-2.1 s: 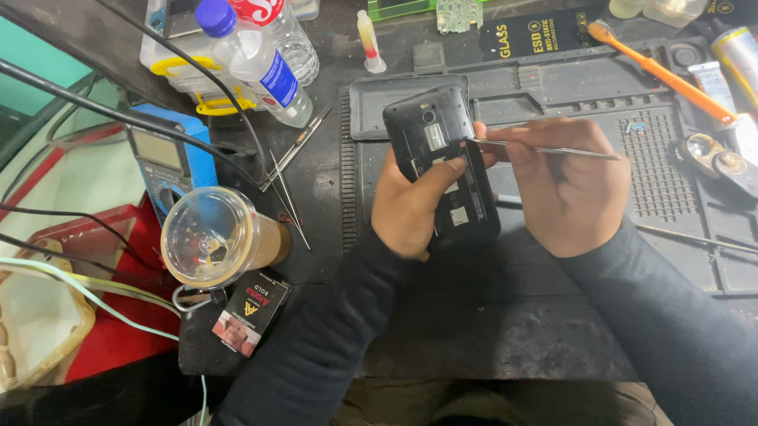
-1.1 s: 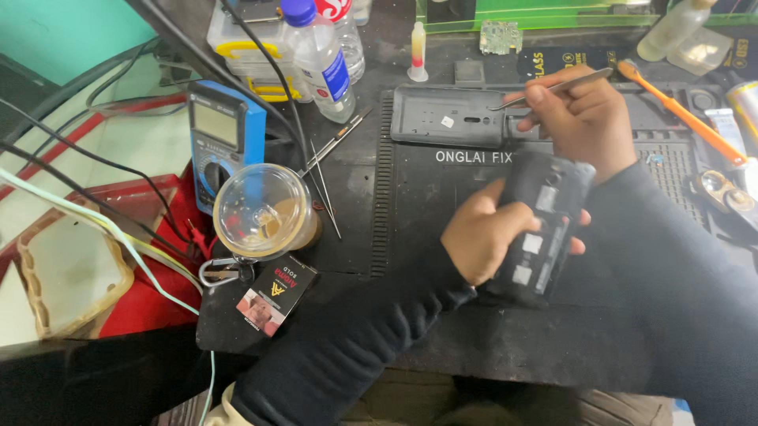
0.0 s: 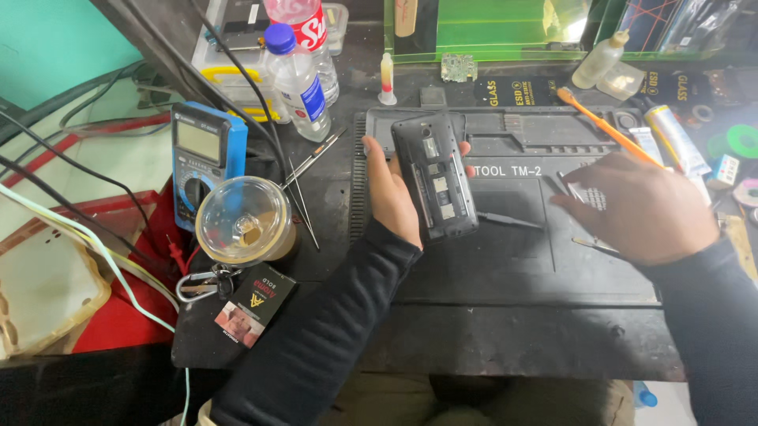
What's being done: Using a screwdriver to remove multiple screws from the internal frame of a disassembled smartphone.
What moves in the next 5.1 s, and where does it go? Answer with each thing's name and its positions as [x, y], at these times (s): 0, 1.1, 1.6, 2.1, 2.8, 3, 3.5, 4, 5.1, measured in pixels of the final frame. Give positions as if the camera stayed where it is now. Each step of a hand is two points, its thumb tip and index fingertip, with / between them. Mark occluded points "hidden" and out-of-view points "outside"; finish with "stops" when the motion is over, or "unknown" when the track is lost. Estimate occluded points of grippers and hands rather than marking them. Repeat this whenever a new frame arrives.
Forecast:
black smartphone without back cover: [435, 175] [447, 169] [455, 172] [448, 169] [451, 165] [460, 166] [456, 173] stops
dark gray precision screwdriver: [507, 220] [498, 197] [499, 191] [494, 202] [496, 198] [496, 204] [495, 207] [500, 199] [492, 196]
metal tweezers: [573, 195] [567, 163] stops
left hand: [363, 138]/[448, 131] [423, 153]/[457, 137] [428, 154]/[472, 141] [423, 154]/[451, 134] [439, 154]/[455, 139] [446, 159]/[463, 140] [442, 157]/[463, 140] [447, 161]/[465, 143] [449, 156]/[455, 128]
right hand: [557, 199]/[577, 183] [504, 209]/[508, 194] [508, 204]/[507, 188] [502, 208]/[503, 197] [501, 205]/[506, 201] [496, 212]/[499, 204] [500, 216]/[501, 211] [498, 210]/[500, 203] [503, 203]/[495, 203]

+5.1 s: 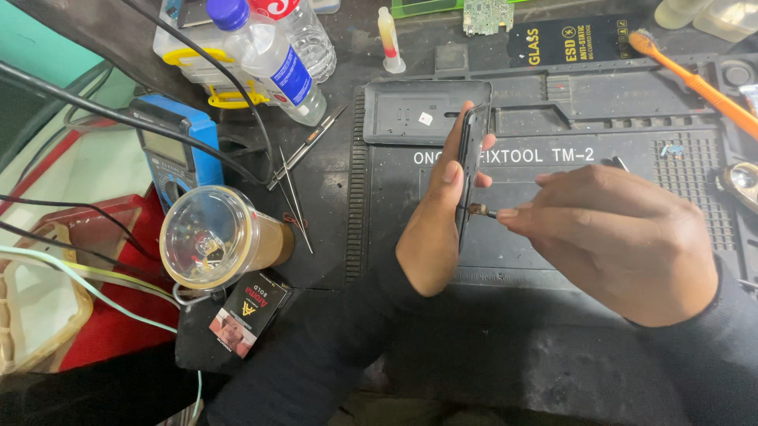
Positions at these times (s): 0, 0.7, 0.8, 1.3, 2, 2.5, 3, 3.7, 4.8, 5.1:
black smartphone without back cover: [469, 178] [471, 173] [466, 172] [465, 175] [464, 176] [467, 173] [453, 173] [467, 188] [503, 249] [495, 254]
dark gray precision screwdriver: [503, 215] [537, 219] [545, 221] [541, 218] [542, 216] [541, 214] [549, 200] [561, 179] [433, 104] hidden
left hand: [443, 162]/[466, 109] [452, 165]/[467, 106] [441, 163]/[459, 106] [443, 161]/[459, 108] [440, 164]/[458, 108] [446, 161]/[464, 105] [428, 155]/[451, 116] [441, 147]/[497, 159] [518, 215]/[516, 188] [522, 221]/[517, 187]
right hand: [522, 221]/[508, 224] [554, 210]/[570, 145] [523, 231]/[557, 150] [504, 249]/[532, 197] [529, 207]/[550, 163] [531, 212]/[543, 179] [534, 202]/[543, 189] [591, 151]/[558, 165] [440, 104]/[451, 104] [420, 106]/[429, 105]

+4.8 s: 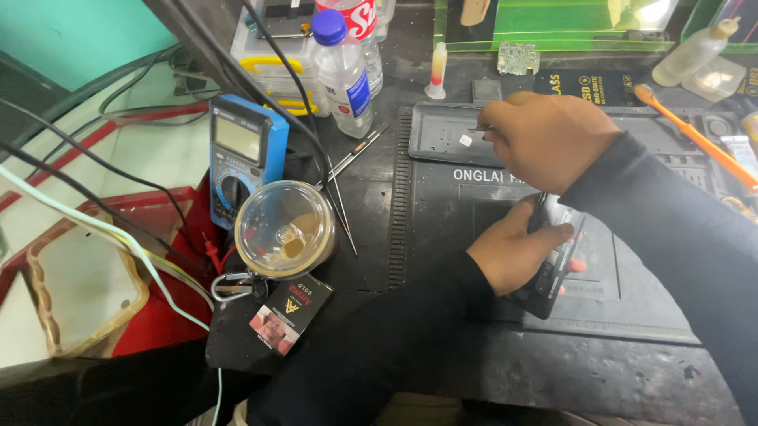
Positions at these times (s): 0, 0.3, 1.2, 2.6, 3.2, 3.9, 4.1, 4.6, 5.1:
black smartphone without back cover: [550, 254] [547, 257] [525, 201] [530, 176] [542, 177] [570, 184] [564, 185] [550, 183] [546, 182]
dark gray precision screwdriver: [483, 129] hidden hidden [614, 205] [613, 206] [602, 202] [593, 206] [615, 209] [608, 207]
left hand: [573, 223]/[556, 205] [584, 226]/[561, 203] [492, 160]/[556, 165] [506, 164]/[539, 137] [526, 173]/[544, 140] [565, 188]/[565, 156] [560, 186]/[562, 161] [549, 177]/[550, 154] [543, 177]/[547, 152]
right hand: [493, 129]/[497, 130] [471, 129]/[478, 129] [657, 145]/[642, 128] [605, 210]/[608, 195] [608, 210]/[604, 201] [601, 214]/[608, 206] [591, 214]/[599, 212] [596, 215]/[602, 174] [592, 215]/[604, 175]

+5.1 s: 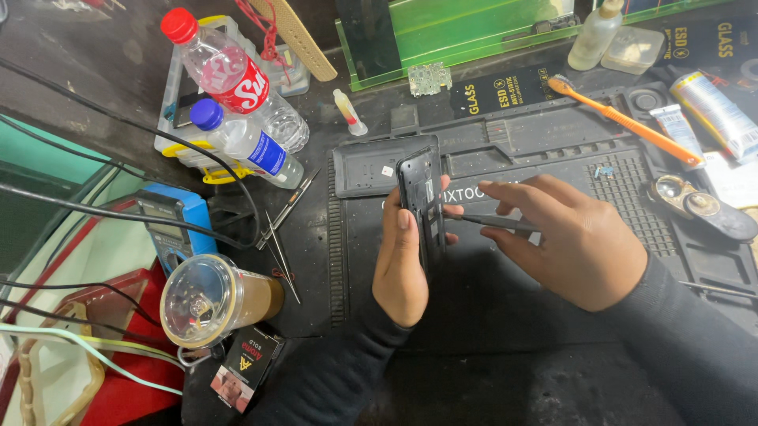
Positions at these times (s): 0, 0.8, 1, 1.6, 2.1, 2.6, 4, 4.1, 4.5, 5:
black smartphone without back cover: [423, 214] [423, 215] [421, 214] [421, 217] [422, 217] [471, 250] [395, 208] [391, 202] [385, 200] [383, 202]
dark gray precision screwdriver: [502, 222] [501, 222] [501, 222] [516, 209] [505, 215] [479, 177] [493, 171] [482, 194] [485, 214] [472, 248]
left hand: [405, 215]/[428, 181] [403, 215]/[426, 177] [400, 214]/[427, 179] [385, 202]/[432, 184] [384, 201]/[437, 187] [468, 247]/[466, 203] [357, 199]/[396, 164] [351, 193]/[397, 157] [342, 192]/[398, 159] [349, 195]/[399, 169]
right hand: [492, 232]/[488, 192] [488, 234]/[484, 200] [492, 229]/[488, 212] [533, 194]/[508, 221] [517, 214]/[504, 216] [459, 188]/[458, 150] [509, 179]/[500, 159] [490, 197]/[492, 193] [490, 208]/[490, 203] [466, 254]/[476, 241]

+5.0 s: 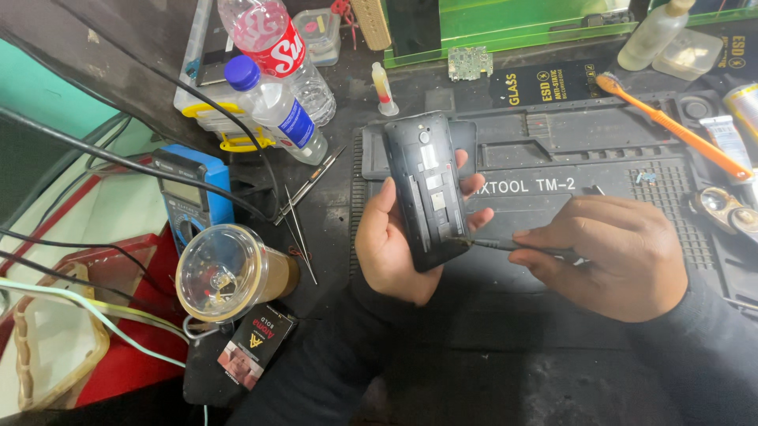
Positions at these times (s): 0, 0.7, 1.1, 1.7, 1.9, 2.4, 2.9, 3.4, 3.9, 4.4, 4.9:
black smartphone without back cover: [426, 191] [436, 195] [438, 194] [442, 193] [443, 191] [443, 190] [437, 190] [435, 189] [433, 190] [433, 198] [466, 213]
dark gray precision screwdriver: [521, 247] [494, 253] [495, 254] [496, 257] [505, 258] [499, 253] [507, 251] [511, 251] [507, 249] [525, 239] [529, 216]
left hand: [392, 179]/[445, 157] [406, 186]/[443, 155] [420, 190]/[440, 160] [426, 203]/[439, 162] [426, 207]/[438, 161] [428, 205]/[437, 160] [429, 204]/[431, 158] [424, 199]/[427, 159] [422, 198]/[427, 157] [397, 185]/[459, 164] [464, 202]/[502, 217]
right hand: [514, 254]/[526, 240] [492, 264]/[501, 247] [489, 260]/[498, 249] [493, 271]/[491, 253] [498, 273]/[494, 246] [501, 257]/[488, 212] [493, 260]/[493, 216] [493, 263]/[494, 228] [489, 264]/[488, 234] [509, 243]/[495, 226] [551, 213]/[515, 224]

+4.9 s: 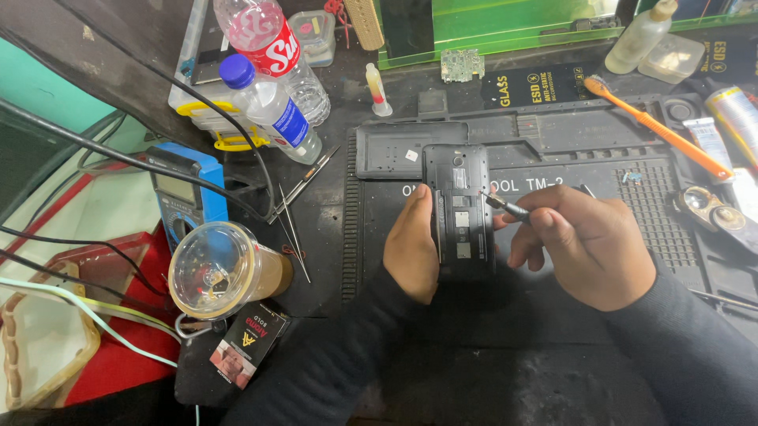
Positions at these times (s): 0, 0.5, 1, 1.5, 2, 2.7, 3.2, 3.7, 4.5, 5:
black smartphone without back cover: [459, 211] [472, 224] [492, 265] [490, 263] [437, 201] [403, 179] [408, 181] [423, 185] [454, 195] [453, 196]
dark gray precision screwdriver: [521, 214] [531, 207] [419, 144] hidden hidden [515, 221] [511, 223] [496, 224] [494, 239] [523, 239]
left hand: [457, 200]/[495, 215] [449, 195]/[467, 195] [488, 246]/[479, 206] [482, 237]/[479, 214] [396, 189]/[446, 160] [367, 189]/[407, 140] [377, 196]/[406, 142] [397, 192]/[429, 148] [442, 202]/[456, 175] [442, 198]/[459, 175]
right hand: [541, 210]/[508, 222] [543, 212]/[530, 204] [407, 147]/[409, 135] [390, 132]/[405, 133] [593, 174]/[551, 135] [506, 224]/[510, 214] [504, 227]/[503, 218] [502, 239]/[497, 223] [497, 243]/[521, 251] [499, 248]/[513, 229]

